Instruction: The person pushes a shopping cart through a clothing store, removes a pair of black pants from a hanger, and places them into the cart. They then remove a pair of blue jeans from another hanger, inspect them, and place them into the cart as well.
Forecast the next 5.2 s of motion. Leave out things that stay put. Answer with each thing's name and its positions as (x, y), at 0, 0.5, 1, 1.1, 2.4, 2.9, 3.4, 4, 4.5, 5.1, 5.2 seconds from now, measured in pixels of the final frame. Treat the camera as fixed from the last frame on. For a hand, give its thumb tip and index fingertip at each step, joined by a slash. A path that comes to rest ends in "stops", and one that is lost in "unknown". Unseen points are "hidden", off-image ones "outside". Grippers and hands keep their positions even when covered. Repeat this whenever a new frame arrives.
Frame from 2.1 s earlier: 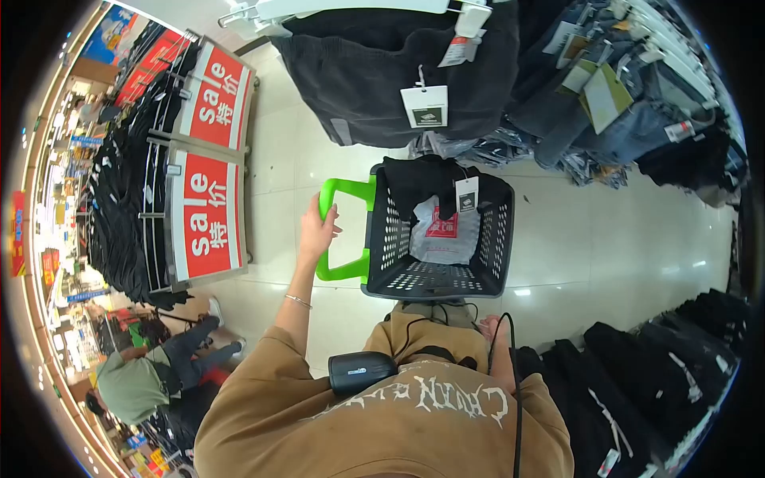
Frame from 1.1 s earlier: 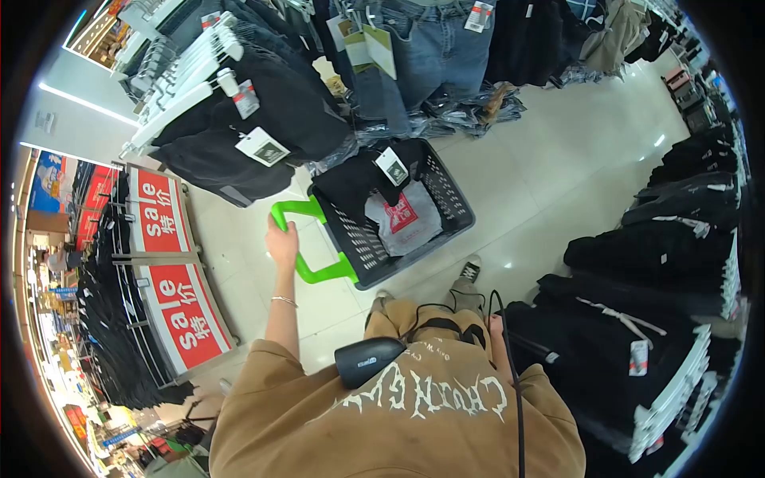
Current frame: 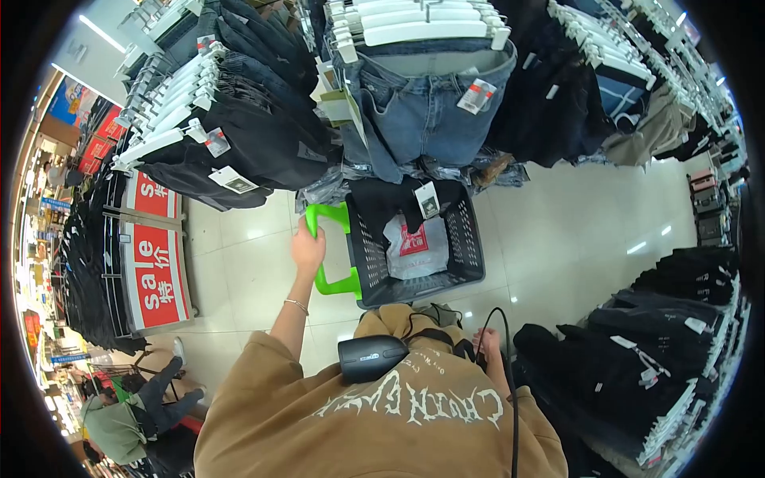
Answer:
black shopping cart with green handle: (409, 244) (426, 225) (445, 222) (443, 221) (432, 228) (425, 235) (480, 232) stops
blue jeans with tags: (428, 110) (428, 110) (428, 110) (428, 110) (428, 110) (428, 110) (428, 110) (430, 124) (442, 154) (465, 148) (463, 153)
white clip hanger: (423, 32) (423, 32) (423, 32) (423, 32) (423, 32) (432, 30) (434, 39) (434, 46) (419, 44) (405, 35) (403, 36)
left hand: (318, 227)/(304, 215) (346, 219)/(331, 206) (366, 215)/(351, 204) (366, 215)/(351, 204) (359, 224)/(347, 225) (357, 225)/(344, 224) (371, 144)/(344, 130) (396, 97)/(393, 104) (429, 157)/(424, 144) (463, 182)/(462, 159) (467, 187)/(468, 163)
right hand: (481, 331)/(478, 330) (491, 286)/(489, 289) (500, 271)/(496, 275) (498, 273)/(494, 276) (455, 151)/(453, 146) (318, 37)/(337, 37) (327, 47)/(349, 47) (341, 49)/(357, 59) (328, 44)/(335, 36) (485, 34)/(489, 44) (478, 40)/(482, 52)

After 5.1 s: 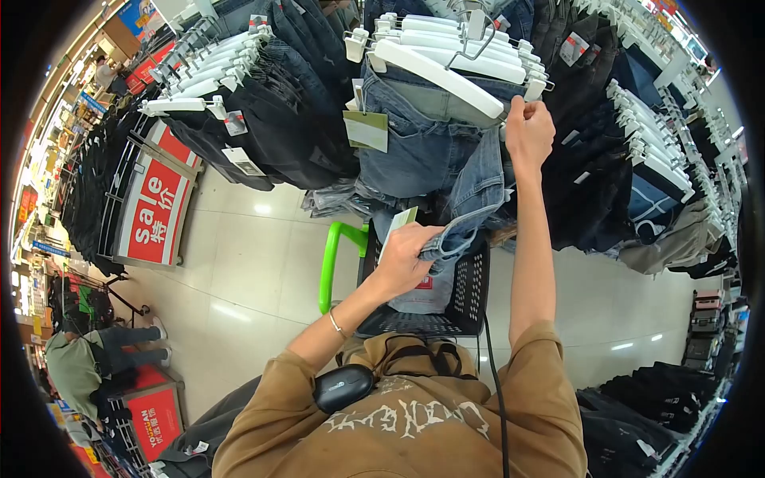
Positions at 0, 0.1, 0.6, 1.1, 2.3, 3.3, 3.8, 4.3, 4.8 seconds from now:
blue jeans with tags: (470, 209) (466, 214) (452, 236) (447, 235) (380, 282) (376, 282) (414, 263) (422, 278) (424, 280)
left hand: (438, 251)/(445, 227) (439, 259)/(448, 235) (425, 267)/(429, 252) (424, 267)/(427, 258) (359, 275)/(366, 266) (296, 266)/(320, 242) (303, 234)/(315, 224) (314, 234)/(317, 224) (317, 237)/(322, 227)
right hand: (523, 99)/(526, 110) (514, 103)/(516, 117) (518, 108)/(511, 116) (504, 101)/(506, 122) (532, 107)/(548, 110) (441, 281)/(442, 260) (533, 251)/(528, 240) (529, 277)/(521, 265) (523, 283)/(515, 274)

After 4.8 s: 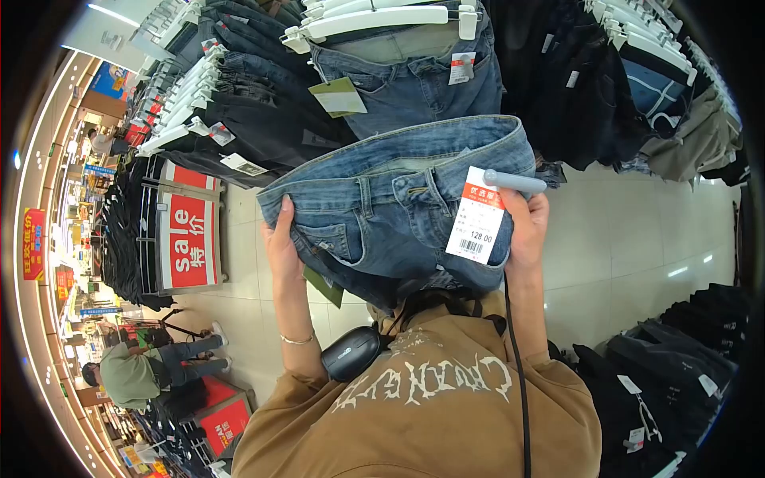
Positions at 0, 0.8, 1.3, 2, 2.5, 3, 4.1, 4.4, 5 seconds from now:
blue jeans with tags: (398, 213) (394, 211) (391, 212) (391, 214) (394, 211) (381, 204) (448, 200) (487, 210) (502, 206)
left hand: (285, 199)/(291, 189) (284, 196)/(288, 186) (284, 200)/(288, 192) (284, 203)/(289, 194) (292, 196)/(301, 188) (293, 192)/(302, 185) (341, 214)/(340, 216) (353, 250)/(351, 242) (351, 242)/(355, 241)
right hand: (505, 188)/(493, 180) (499, 195)/(488, 186) (493, 195)/(483, 187) (493, 194)/(482, 187) (493, 196)/(487, 188) (452, 208)/(460, 194) (521, 215)/(529, 187) (572, 217)/(563, 186) (625, 197)/(605, 168)

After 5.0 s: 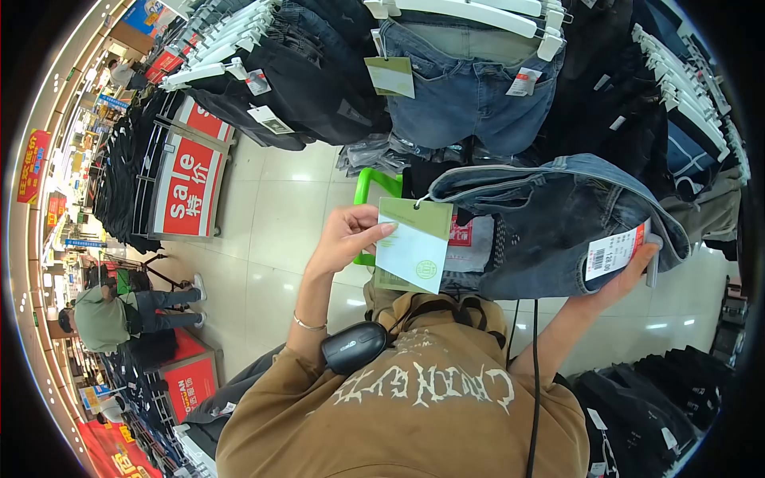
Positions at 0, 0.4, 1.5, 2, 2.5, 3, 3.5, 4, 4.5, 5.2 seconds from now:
blue jeans with tags: (552, 227) (570, 232) (557, 233) (549, 231) (531, 229) (540, 234) (537, 228) (529, 226) (510, 227) (499, 224)
right hand: (654, 247)/(640, 216) (671, 260)/(658, 229) (657, 248)/(645, 223) (648, 243)/(635, 218) (638, 238)/(625, 215) (644, 253)/(630, 217) (636, 236)/(611, 194) (642, 254)/(623, 213) (642, 270)/(630, 228) (628, 285)/(626, 240)

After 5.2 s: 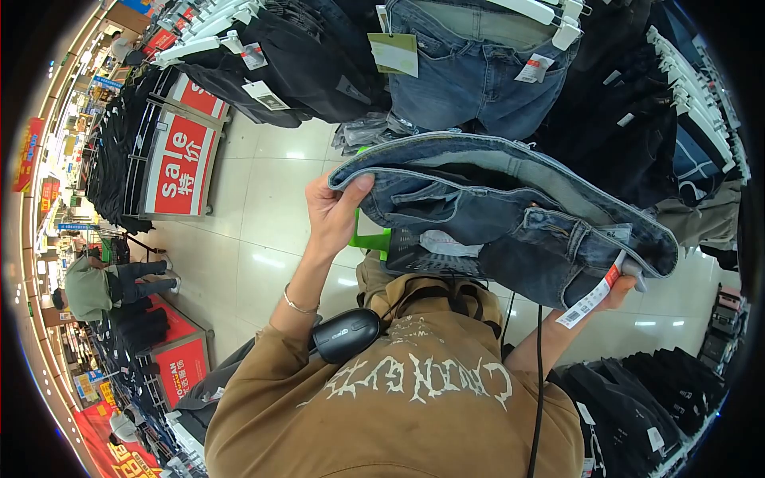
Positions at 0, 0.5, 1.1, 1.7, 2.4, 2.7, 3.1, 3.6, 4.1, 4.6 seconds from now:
blue jeans with tags: (508, 213) (489, 204) (485, 201) (491, 218) (473, 221) (467, 213) (468, 213) (464, 213) (495, 214) (488, 207)
left hand: (369, 176)/(374, 171) (352, 168)/(361, 164) (324, 152)/(333, 140) (327, 154)/(336, 148) (325, 177)/(332, 183) (327, 167)/(334, 179) (336, 164)/(344, 176) (361, 210)/(326, 198) (373, 238)/(359, 233) (457, 311)/(475, 305)
right hand: (632, 286)/(633, 239) (613, 252)/(601, 227) (627, 230)/(600, 200) (640, 295)/(594, 250) (654, 248)/(612, 233) (592, 224)/(591, 210) (563, 235)/(578, 209) (572, 234)/(583, 214) (593, 208)/(605, 205) (503, 145)/(515, 145)

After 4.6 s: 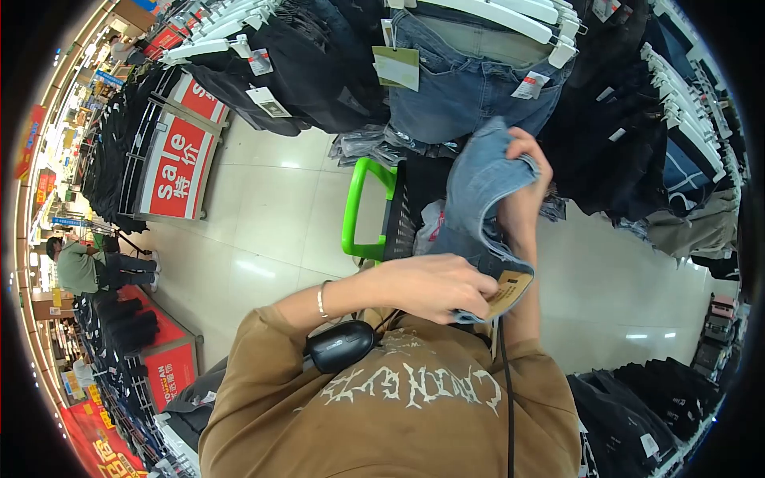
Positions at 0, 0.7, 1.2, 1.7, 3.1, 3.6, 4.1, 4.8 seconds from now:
blue jeans with tags: (484, 215) (453, 260) (425, 218) (391, 182) (450, 209) (487, 210) (444, 208) (458, 216)
left hand: (454, 314)/(471, 308) (424, 251)/(417, 184) (389, 187)/(397, 186) (330, 133)/(356, 123) (329, 155)/(348, 153) (453, 239)/(448, 187) (418, 187)/(423, 175) (420, 201)/(422, 191)
right hand: (500, 158)/(511, 158) (462, 219)/(461, 209) (491, 207)/(469, 173) (513, 258)/(486, 193) (570, 196)/(562, 187) (474, 193)/(466, 198) (470, 233)/(472, 203) (485, 223)/(500, 203)

